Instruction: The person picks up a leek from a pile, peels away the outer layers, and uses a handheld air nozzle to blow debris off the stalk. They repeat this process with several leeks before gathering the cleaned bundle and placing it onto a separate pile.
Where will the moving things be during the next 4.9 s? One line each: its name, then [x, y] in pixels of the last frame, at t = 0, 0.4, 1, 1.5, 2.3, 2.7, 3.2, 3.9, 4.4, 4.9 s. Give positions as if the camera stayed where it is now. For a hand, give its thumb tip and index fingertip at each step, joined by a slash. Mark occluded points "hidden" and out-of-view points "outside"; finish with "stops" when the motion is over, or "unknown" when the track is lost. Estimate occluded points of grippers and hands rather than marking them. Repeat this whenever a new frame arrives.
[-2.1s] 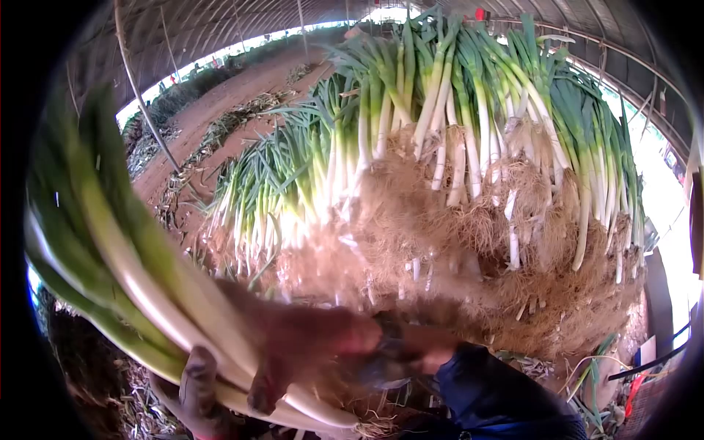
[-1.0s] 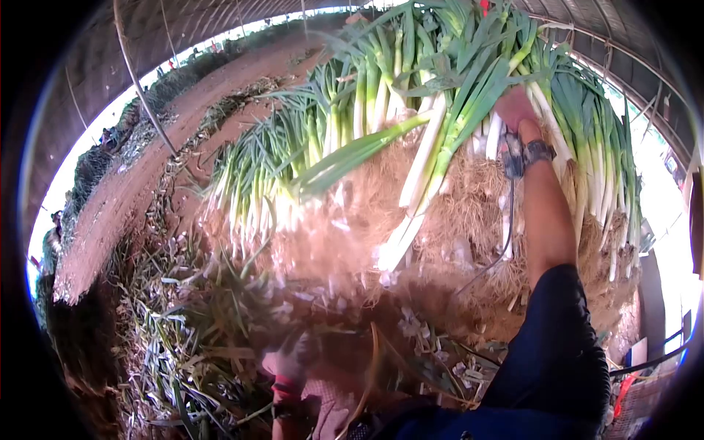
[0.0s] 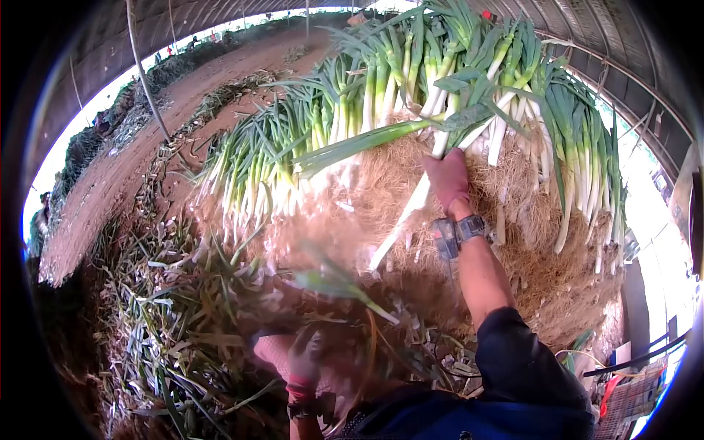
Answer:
bunch of peeled leeks: hidden hidden hidden hidden hidden hidden [234, 364] [420, 17] [437, 66] hidden
thick peeled leek: [449, 119] [270, 220] [194, 357] [187, 373] [199, 365] [210, 366] hidden hidden hidden hidden
pair of slim peeled leeks: hidden hidden [326, 319] [320, 312] [277, 294] [252, 318] hidden hidden hidden hidden
leafy green leek top: [357, 144] [357, 144] [357, 144] [357, 144] [357, 144] [357, 144] [357, 144] [357, 144] [357, 144] [364, 195]
left hand: [316, 333]/[313, 322] [276, 322]/[294, 299] [229, 356]/[225, 341] [212, 380]/[211, 365] [224, 370]/[227, 365] [226, 361]/[233, 354] [236, 366]/[246, 354] unknown
right hand: [421, 153]/[439, 152] [299, 299]/[307, 278] [368, 257]/[367, 257] [355, 315]/[359, 311] [302, 301]/[311, 300] [266, 331]/[269, 330] [286, 388]/[273, 367] [409, 54]/[423, 47] [427, 122]/[430, 106] [408, 173]/[396, 170]

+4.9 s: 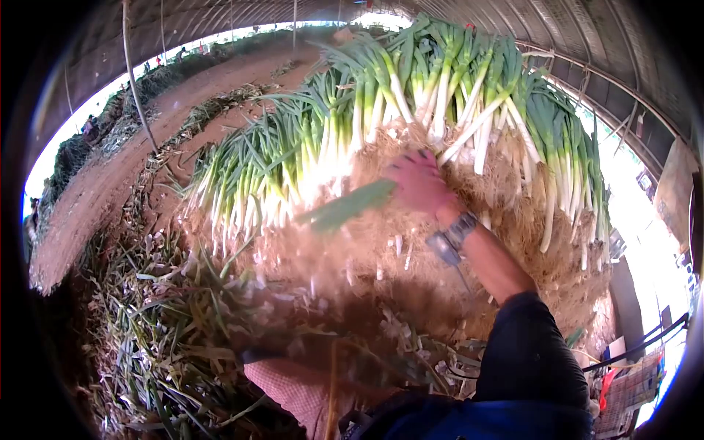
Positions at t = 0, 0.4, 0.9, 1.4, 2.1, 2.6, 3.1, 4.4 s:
leafy green leek top: [354, 205] [300, 250] [176, 401] [210, 95] hidden hidden hidden hidden
long white-stalked leek: [396, 88] [396, 88] [396, 88] [396, 88] [372, 132] [387, 94] [377, 100] hidden
right hand: [399, 182]/[387, 178] [322, 237]/[324, 238] [251, 414]/[230, 388] [327, 205]/[322, 184] [364, 212]/[368, 206] [390, 137]/[390, 121] [335, 290]/[336, 274] [281, 346]/[278, 332]

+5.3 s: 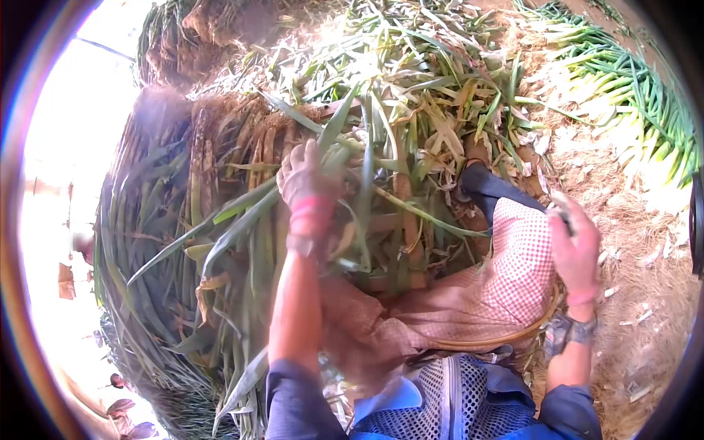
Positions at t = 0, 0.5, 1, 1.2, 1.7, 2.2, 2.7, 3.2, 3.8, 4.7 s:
thin leek: [416, 211] [397, 213] [357, 224] [359, 234] [387, 262] [346, 129] [330, 147] [340, 161] [399, 281] [394, 280]
leek with roots: hidden hidden hidden hidden hidden hidden hidden hidden [354, 242] [344, 217]
left hand: [336, 165]/[310, 137] [325, 186]/[324, 177] [371, 243]/[367, 230] [371, 283]/[365, 264] [362, 323]/[363, 297] [356, 150]/[348, 135] [335, 190]/[315, 170] [324, 248]/[317, 235] [372, 332]/[342, 310] [357, 326]/[333, 308]
right hand: [550, 215]/[552, 193] [418, 234]/[423, 220] [379, 267]/[388, 256] [389, 165]/[410, 153] [387, 103]/[399, 99] outside [545, 259]/[548, 263] [527, 286]/[529, 287] [502, 261]/[504, 243] [530, 257]/[525, 253]

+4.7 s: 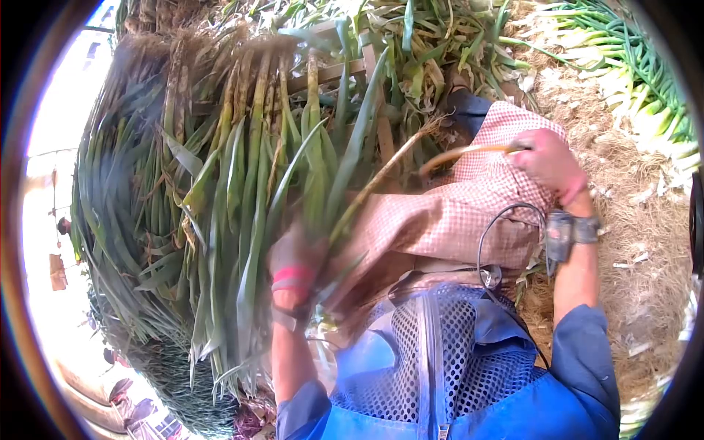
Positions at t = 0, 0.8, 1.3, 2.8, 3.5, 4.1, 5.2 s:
thin leek: [368, 189] [365, 186] [365, 186] [331, 122] [331, 120] hidden hidden
air nozzle with hose: [526, 147] [453, 128] [475, 132] [382, 176] [345, 94] [352, 141] [369, 148]
leek with roots: [315, 137] [315, 137] [315, 137] [315, 137] [315, 137] [311, 102] [367, 111]
left hand: [327, 236]/[301, 218] [466, 158]/[470, 155] [449, 211]/[451, 186] [357, 170]/[344, 163] [355, 169]/[344, 160] [328, 137]/[319, 127] [377, 186]/[359, 189]
right hand: [515, 155]/[510, 154] [532, 308]/[524, 289] [475, 182]/[479, 142] [406, 202]/[394, 163] [358, 115]/[358, 86] [370, 164]/[361, 124] [383, 173]/[377, 134]

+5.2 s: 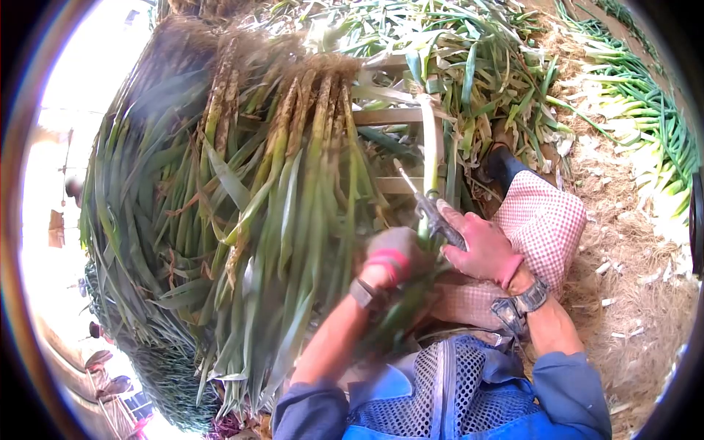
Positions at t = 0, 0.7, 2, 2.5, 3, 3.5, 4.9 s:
air nozzle with hose: [435, 218] [391, 189] [408, 224] [350, 204] [341, 113] [389, 227] [380, 251]
slender leek with roots: [353, 143] [350, 138] [419, 195] [419, 189] stops
thick leek with roots: [330, 143] [330, 143] [330, 143] [312, 150] [314, 148] [324, 158] [332, 166]
left hand: [433, 253]/[412, 250] [362, 182]/[353, 183] [395, 259]/[391, 250] [310, 204]/[302, 202] [319, 200]/[306, 199] [335, 199]/[312, 204] [338, 201]/[315, 210]
right hand: [445, 247]/[443, 204] [403, 212]/[397, 172] [421, 253]/[412, 204] [359, 226]/[358, 182] [340, 128]/[349, 100] [410, 260]/[397, 210] [393, 279]/[387, 228]

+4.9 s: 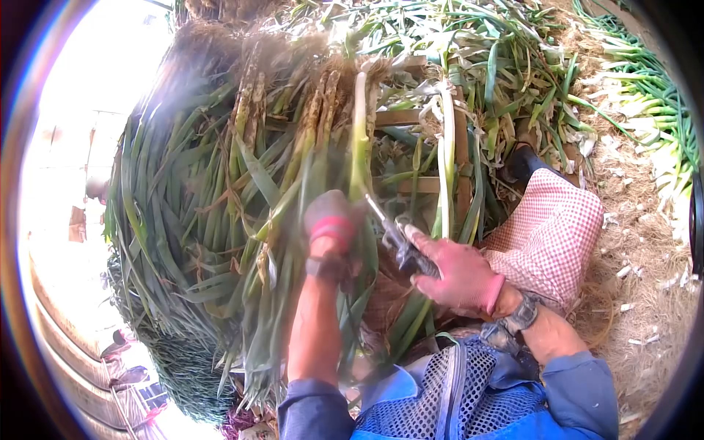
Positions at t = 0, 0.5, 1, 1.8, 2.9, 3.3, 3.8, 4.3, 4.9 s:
air nozzle with hose: [405, 249] [398, 161] [449, 227] [402, 210] [447, 239] [451, 254] [431, 247] [418, 161] [423, 221]
thick leek with roots: [359, 165] [360, 169] [418, 211] [414, 190] stops
leek with roots: hidden hidden [373, 164] [364, 171] [396, 202] [412, 202] stops
leek with roots: hidden hidden hidden hidden [371, 194] [392, 225] [389, 208] [393, 176] [400, 198]
left hand: [365, 200]/[343, 208] [364, 205]/[340, 210] [423, 265]/[403, 273] [380, 217]/[360, 208] [402, 255]/[380, 229] [435, 288]/[418, 263] [417, 270]/[405, 259] [393, 215]/[380, 200] [397, 252]/[386, 243]
right hand: [417, 276]/[412, 226] [401, 185]/[406, 141] [457, 256]/[455, 208] [416, 238]/[415, 199] [455, 268]/[458, 220] [464, 285]/[463, 232] [439, 274]/[442, 226] [423, 183]/[430, 150] [427, 246]/[431, 200]

